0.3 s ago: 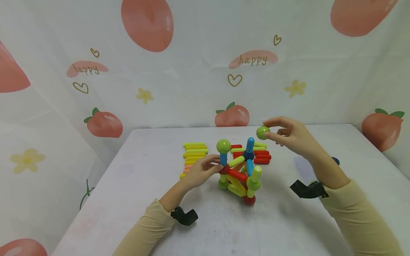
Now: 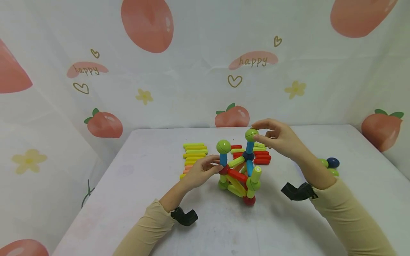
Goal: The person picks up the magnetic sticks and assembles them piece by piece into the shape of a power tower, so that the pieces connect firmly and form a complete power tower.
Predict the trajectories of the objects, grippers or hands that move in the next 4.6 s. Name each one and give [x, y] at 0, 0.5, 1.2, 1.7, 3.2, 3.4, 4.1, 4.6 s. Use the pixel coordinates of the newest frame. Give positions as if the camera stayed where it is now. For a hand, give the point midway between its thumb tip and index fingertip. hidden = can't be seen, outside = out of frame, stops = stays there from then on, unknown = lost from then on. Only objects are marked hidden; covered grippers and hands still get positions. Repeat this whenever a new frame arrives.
green magnetic ball: [252, 135] [252, 135] [252, 135] [252, 135] [252, 135] [250, 135] [242, 136] [241, 136]
green magnetic ball: [315, 187] [315, 187] [316, 187] [294, 169] [258, 162] [258, 163] [261, 161] [262, 162]
long yellow magnetic stick: [183, 177] [183, 177] [183, 177] [183, 177] [183, 177] [183, 177] [190, 178] [195, 179]
left hand: [222, 165] [223, 165] [222, 165] [222, 165] [222, 166] [222, 167] [216, 175] [197, 179]
right hand: [252, 132] [272, 136] [311, 183] [293, 168] [259, 168] [256, 183] [259, 181] [259, 180]

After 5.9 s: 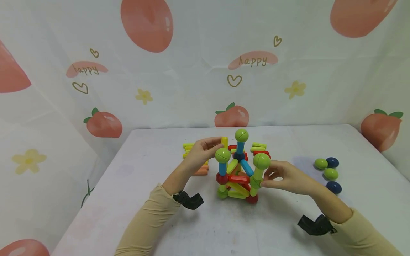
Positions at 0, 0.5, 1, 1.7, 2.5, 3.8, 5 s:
green magnetic ball: [261, 161] [261, 161] [261, 161] [261, 161] [261, 161] [278, 162] [262, 165]
long yellow magnetic stick: [225, 144] [230, 150] [234, 154] stops
long pink magnetic stick: [200, 173] [200, 173] [200, 173] [199, 173] [200, 144] [243, 171] [240, 171]
left hand: [222, 143] [226, 146] [230, 147] [204, 173] [193, 138] [235, 167] [230, 163]

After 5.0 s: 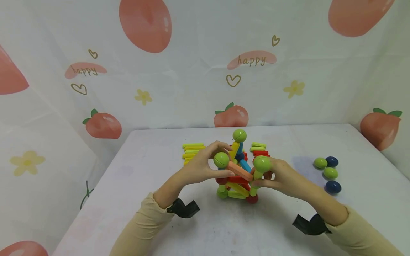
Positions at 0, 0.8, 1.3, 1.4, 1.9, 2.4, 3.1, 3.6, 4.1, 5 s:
long pink magnetic stick: hidden [200, 169] [200, 154] [205, 146] [233, 137] [247, 150] [247, 154] [249, 156] [247, 158] [245, 158]
left hand: [229, 163] [201, 171] [205, 152] [204, 143] [226, 134] [246, 147] [248, 156] [249, 159] [249, 160] [219, 165]

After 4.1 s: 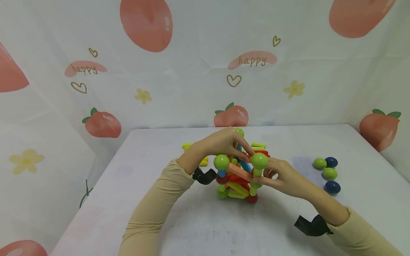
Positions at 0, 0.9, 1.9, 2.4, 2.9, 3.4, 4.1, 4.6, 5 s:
magnetic stick tower: [238, 178] [238, 178] [231, 178] [230, 178] [234, 177] [240, 177] [241, 178] [242, 177] [237, 176]
green magnetic ball: [240, 133] [237, 134] [227, 134] [227, 134] [227, 136] [228, 137] [231, 137] [232, 139] [222, 141]
green magnetic ball: [259, 161] [260, 161] [249, 161] [249, 161] [255, 159] [261, 158] [264, 155] [263, 154] [256, 150]
long yellow magnetic stick: hidden [232, 152] [223, 150] [223, 151] [225, 152] [228, 153] [230, 153] [231, 154] [224, 157]
long pink magnetic stick: [240, 172] [240, 173] [231, 170] [230, 171] [237, 172] [245, 172] stops
long pink magnetic stick: [248, 158] [245, 158] [237, 158] [237, 158] [241, 158] [245, 157] [246, 157] [246, 158] [238, 157]
short red magnetic stick: hidden hidden [262, 162] [261, 162] [260, 139] [250, 139] [247, 142] [244, 146] [238, 146]
left hand: [250, 160] [219, 165] [215, 170] [213, 168] [219, 175] [226, 178] [227, 135] [229, 137] [218, 139]
right hand: [254, 180] [253, 180] [264, 162] [263, 165] [262, 145] [253, 144] [250, 145] [248, 149] [253, 141]

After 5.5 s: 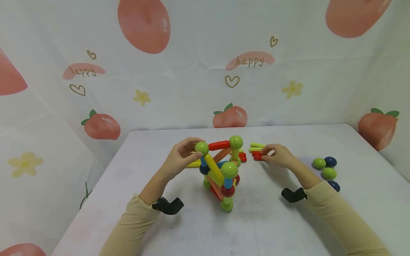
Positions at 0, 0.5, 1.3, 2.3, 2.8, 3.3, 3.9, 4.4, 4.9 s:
magnetic stick tower: [222, 176] [223, 178] [227, 178] [219, 177] [214, 175] [218, 175] [234, 173] stops
green magnetic ball: [202, 149] [203, 154] [208, 160] [199, 158] [194, 155] [198, 158] [216, 158] [220, 158] [220, 157]
green magnetic ball: [236, 142] [235, 142] [236, 142] [228, 140] [223, 139] [223, 139] [233, 134] [237, 134] [237, 134]
long yellow magnetic stick: [214, 169] [218, 172] [226, 175] [216, 173] [211, 171] [216, 172] [235, 170] stops
long pink magnetic stick: [221, 155] [221, 157] [224, 160] [217, 156] [213, 155] [214, 156] [228, 154] hidden hidden
short red magnetic stick: [219, 145] [219, 148] [222, 150] [214, 148] [209, 146] [212, 147] [226, 146] stops
short red magnetic stick: [259, 158] [254, 153] [243, 155] [230, 154] [225, 151] [227, 151] [244, 147] [245, 143] [245, 144]
short red magnetic stick: [242, 159] [242, 159] [242, 159] [242, 159] [242, 159] [241, 159] [248, 138] [240, 153] [239, 156]
left hand: [202, 149] [203, 156] [209, 161] [200, 158] [194, 156] [197, 160] [216, 160] [220, 160] [220, 160]
right hand: [261, 156] [257, 157] [243, 156] [247, 153] [243, 160] [246, 160] [254, 142] [249, 158] [247, 162]

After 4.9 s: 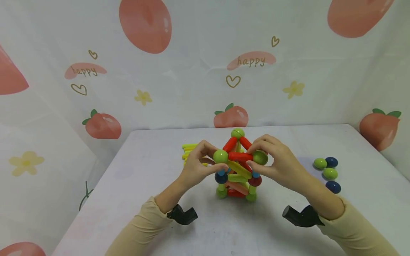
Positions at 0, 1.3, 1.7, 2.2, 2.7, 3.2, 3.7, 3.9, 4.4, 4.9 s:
magnetic stick tower: [238, 172] [221, 169] [221, 169] [226, 168] [226, 168] [224, 169] [219, 168] [216, 167] stops
green magnetic ball: [220, 157] [203, 146] [203, 146] [210, 142] [210, 141] [207, 143] [202, 144] [198, 143] stops
green magnetic ball: [238, 134] [234, 135] [234, 135] [243, 136] [241, 136] [240, 136] [232, 134] [229, 133] stops
long yellow magnetic stick: [239, 169] [216, 163] [216, 163] [220, 162] [220, 162] [219, 163] [214, 162] [211, 161] stops
short red magnetic stick: [229, 144] [219, 140] [219, 140] [226, 139] [224, 140] [224, 139] [218, 139] [214, 138] stops
short red magnetic stick: [246, 144] [234, 147] [233, 147] [239, 148] [239, 149] [237, 148] [232, 147] [228, 145] stops
short red magnetic stick: [240, 156] [217, 153] [217, 153] [221, 151] [221, 151] [220, 152] [215, 152] [212, 151] stops
short red magnetic stick: hidden [261, 153] [261, 149] [237, 123] [210, 127] [206, 131] [200, 131] [197, 130] stops
short red magnetic stick: [241, 155] [241, 155] [241, 155] [241, 155] [241, 155] [241, 155] [241, 155] [241, 155] [243, 153] [240, 116]
left hand: [220, 160] [203, 146] [203, 146] [208, 142] [208, 142] [205, 143] [199, 144] [196, 144] stops
right hand: [247, 162] [258, 155] [259, 151] [236, 121] [209, 125] [235, 115] [244, 150] [244, 156] [245, 150] [239, 110]

